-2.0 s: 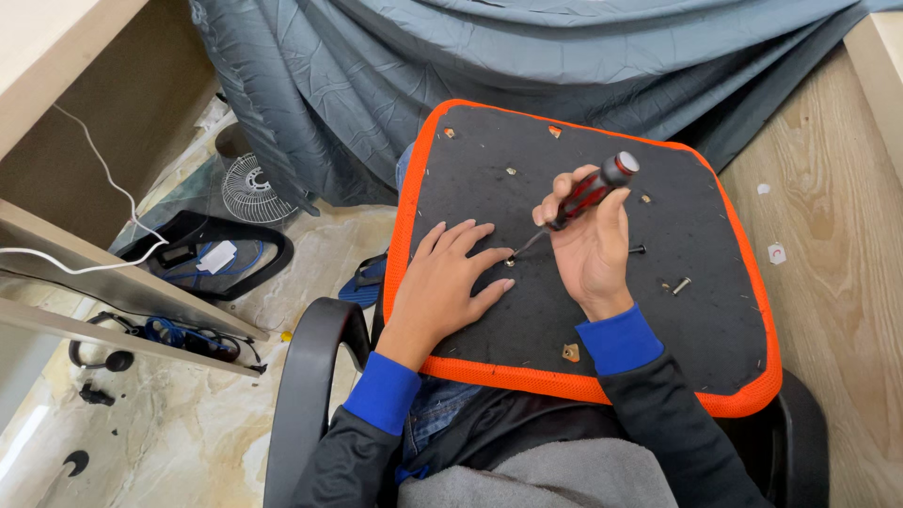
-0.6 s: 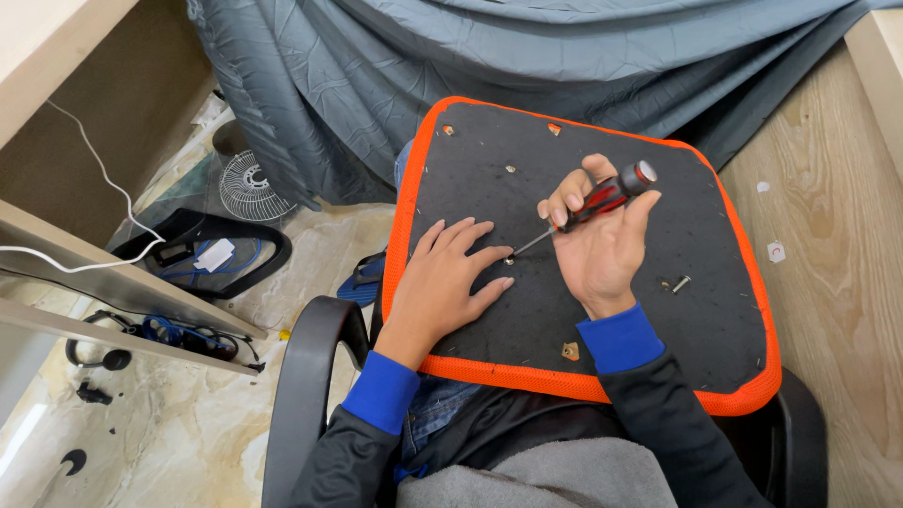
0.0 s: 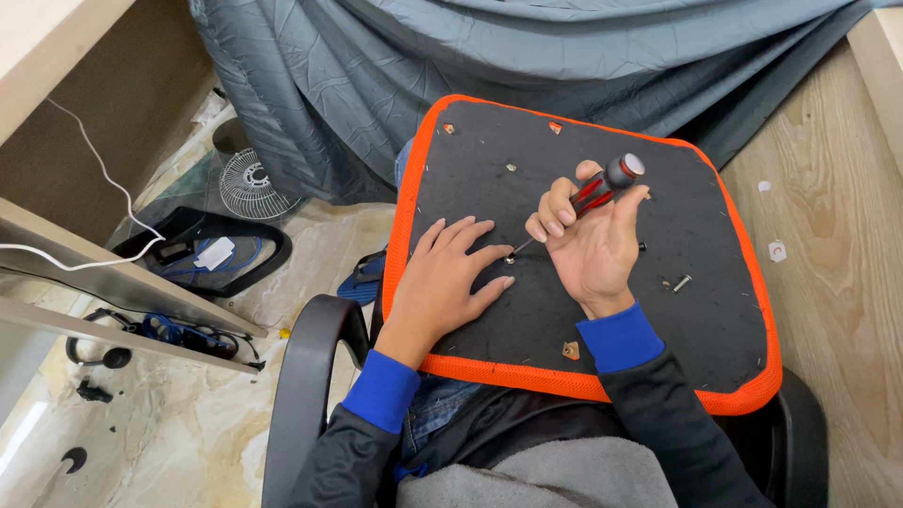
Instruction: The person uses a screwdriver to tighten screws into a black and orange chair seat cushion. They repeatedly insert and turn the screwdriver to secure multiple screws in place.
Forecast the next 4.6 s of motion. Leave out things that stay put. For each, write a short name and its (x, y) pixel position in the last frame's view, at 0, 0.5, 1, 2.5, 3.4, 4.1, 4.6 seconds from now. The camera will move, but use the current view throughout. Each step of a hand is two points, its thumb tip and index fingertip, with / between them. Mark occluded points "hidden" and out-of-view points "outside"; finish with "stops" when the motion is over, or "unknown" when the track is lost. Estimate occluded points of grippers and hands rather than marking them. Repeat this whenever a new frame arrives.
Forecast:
left hand: (508, 283)/(507, 252) (508, 283)/(506, 252) (528, 303)/(508, 234) (535, 261)/(510, 211) stops
right hand: (645, 193)/(582, 188) (617, 198)/(580, 192) (633, 178)/(574, 194) (633, 186)/(590, 180) (638, 170)/(582, 187) (634, 170)/(581, 186) (630, 187)/(588, 184)

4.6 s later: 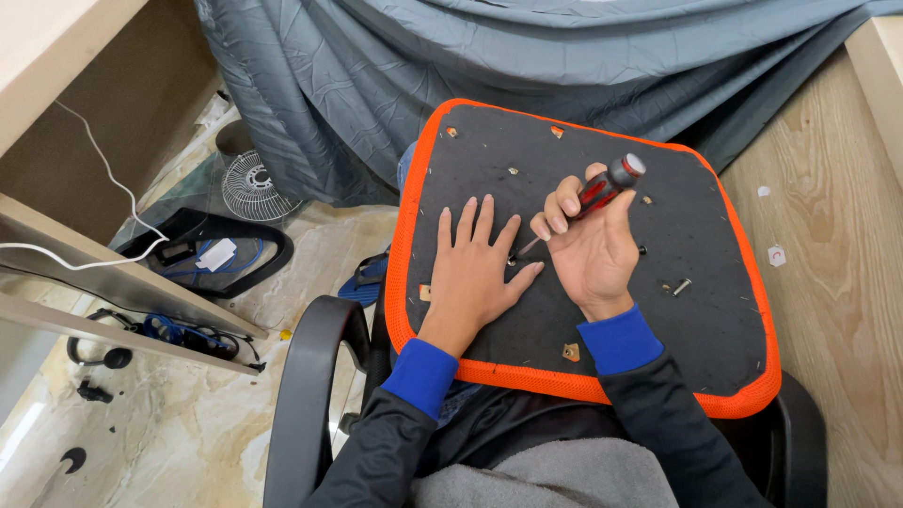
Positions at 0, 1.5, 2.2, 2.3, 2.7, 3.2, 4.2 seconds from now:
right hand: (633, 193)/(592, 189) (639, 190)/(596, 191) (642, 190)/(598, 183) (642, 181)/(591, 177) (641, 176)/(601, 193) (645, 185)/(588, 185) (639, 174)/(592, 206)

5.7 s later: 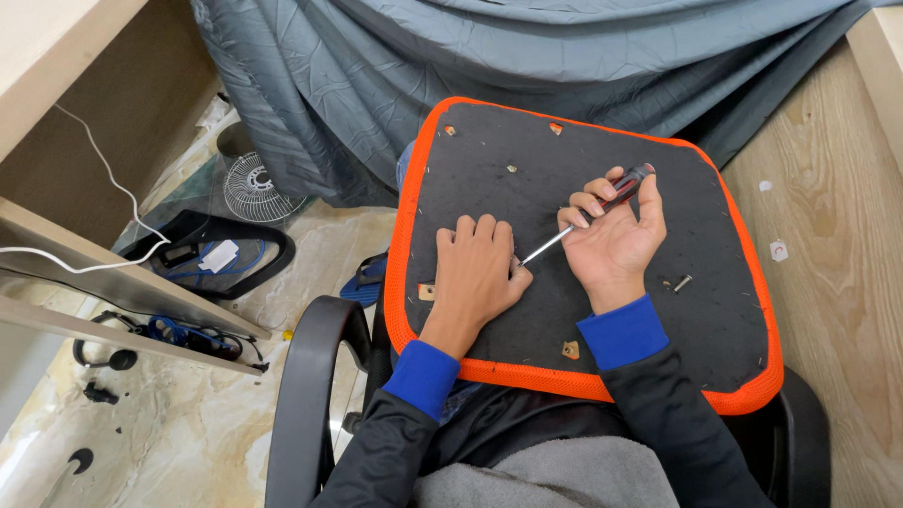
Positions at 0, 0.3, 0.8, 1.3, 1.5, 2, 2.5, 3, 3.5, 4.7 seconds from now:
red and black screwdriver: (593, 210) (592, 210) (600, 203) (587, 210) (572, 218) (560, 219) (560, 217) (565, 214) (573, 211) (584, 206)
silver screw: (516, 264) (516, 264) (508, 260) (509, 258) (510, 257) hidden hidden hidden hidden (510, 216)
left hand: (515, 262)/(502, 249) (513, 265)/(513, 251) (510, 266)/(511, 247) (512, 258)/(518, 242) (511, 268)/(516, 250) (519, 267)/(509, 239) (514, 262)/(524, 218) (508, 258)/(512, 244) (496, 269)/(520, 240) (536, 260)/(502, 215)
right hand: (654, 175)/(619, 175) (654, 175)/(621, 178) (591, 188)/(595, 157) (572, 189)/(571, 169) (555, 198)/(559, 178) (542, 205)/(552, 174) (540, 204)/(554, 173) (544, 202)/(559, 171) (553, 194)/(570, 165) (587, 175)/(574, 171)

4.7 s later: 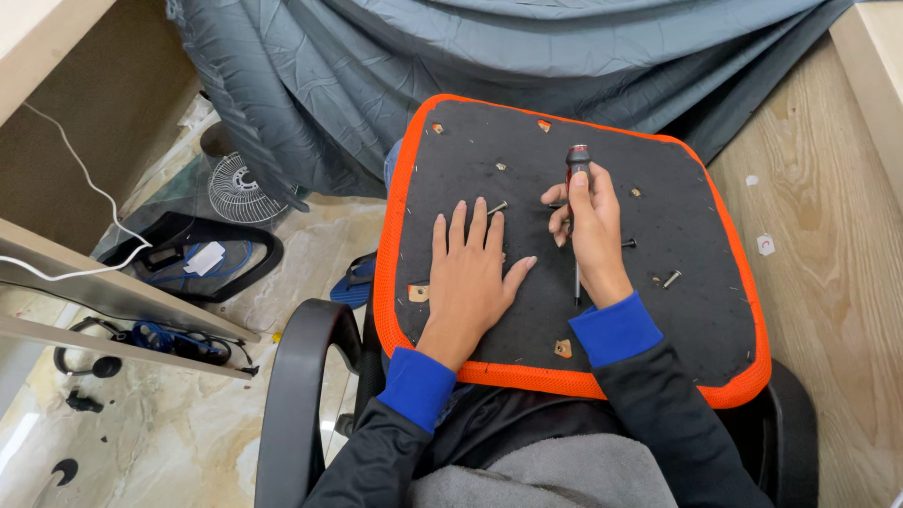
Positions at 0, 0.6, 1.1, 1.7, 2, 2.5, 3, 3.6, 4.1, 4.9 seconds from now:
red and black screwdriver: (577, 205) (677, 219) (772, 255) (710, 276) (708, 280) (704, 276) (696, 281) (701, 272) (693, 274) (694, 286)
left hand: (530, 259)/(495, 214) (529, 265)/(505, 215) (632, 319)/(641, 285) (666, 315)/(653, 267) stops
right hand: (581, 173)/(567, 169) (716, 197)/(700, 174) (740, 236)/(745, 256) (668, 281)/(689, 281) (666, 297)/(685, 284) (671, 279)/(681, 269) (665, 287)/(686, 270) (670, 278)/(693, 275) (670, 284)/(678, 274) (672, 289)/(692, 295)

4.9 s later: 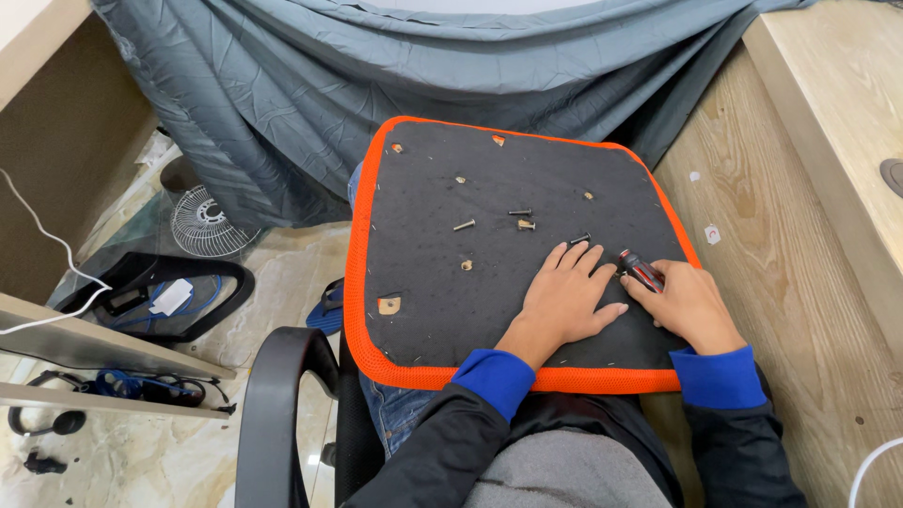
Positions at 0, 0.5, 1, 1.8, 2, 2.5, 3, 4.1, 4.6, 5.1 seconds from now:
red and black screwdriver: (646, 277) (656, 263) (653, 265) (651, 265) (658, 261) (647, 265) (647, 269) (646, 266) (649, 269) (697, 250)
left hand: (621, 309)/(609, 265) (621, 309)/(609, 267) (622, 309)/(610, 265) (622, 309)/(610, 266) (621, 309)/(609, 266) (622, 309)/(611, 268) (622, 309)/(610, 266) (614, 277)/(611, 262) (617, 272)/(623, 249) (618, 272)/(622, 266)
right hand: (626, 282)/(646, 286) (635, 271)/(637, 259) (630, 275)/(625, 261) (627, 277)/(627, 261) (630, 272)/(633, 254) (625, 273)/(639, 258) (622, 273)/(633, 260) (621, 271)/(636, 254) (629, 277)/(639, 258) (668, 245)/(674, 234)

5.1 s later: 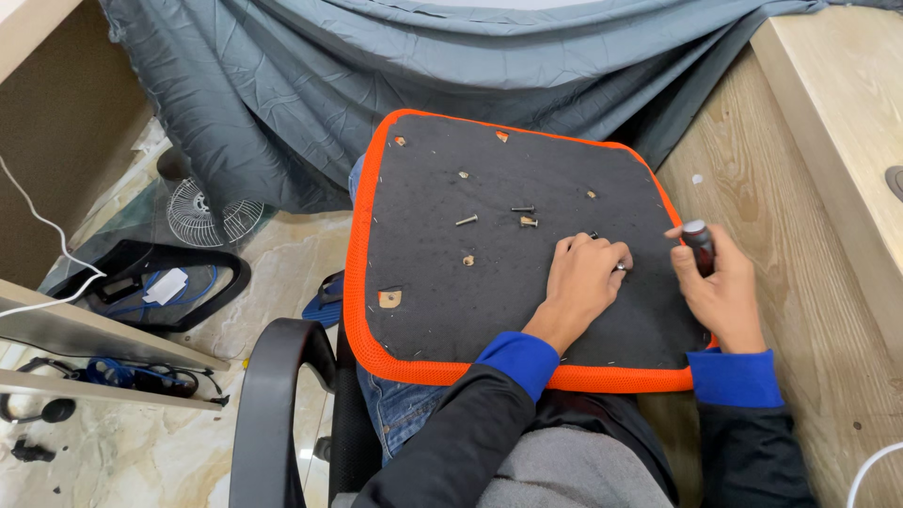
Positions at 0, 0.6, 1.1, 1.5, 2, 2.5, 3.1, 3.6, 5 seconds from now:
red and black screwdriver: (701, 251) (737, 235) (718, 238) stops
right hand: (672, 245)/(678, 235) (755, 233)/(782, 212) (713, 236)/(782, 209) (713, 239)/(786, 213) (707, 241)/(779, 201) (705, 235)/(784, 199) (715, 243)/(780, 193) (720, 245)/(787, 192) (714, 234)/(778, 196)

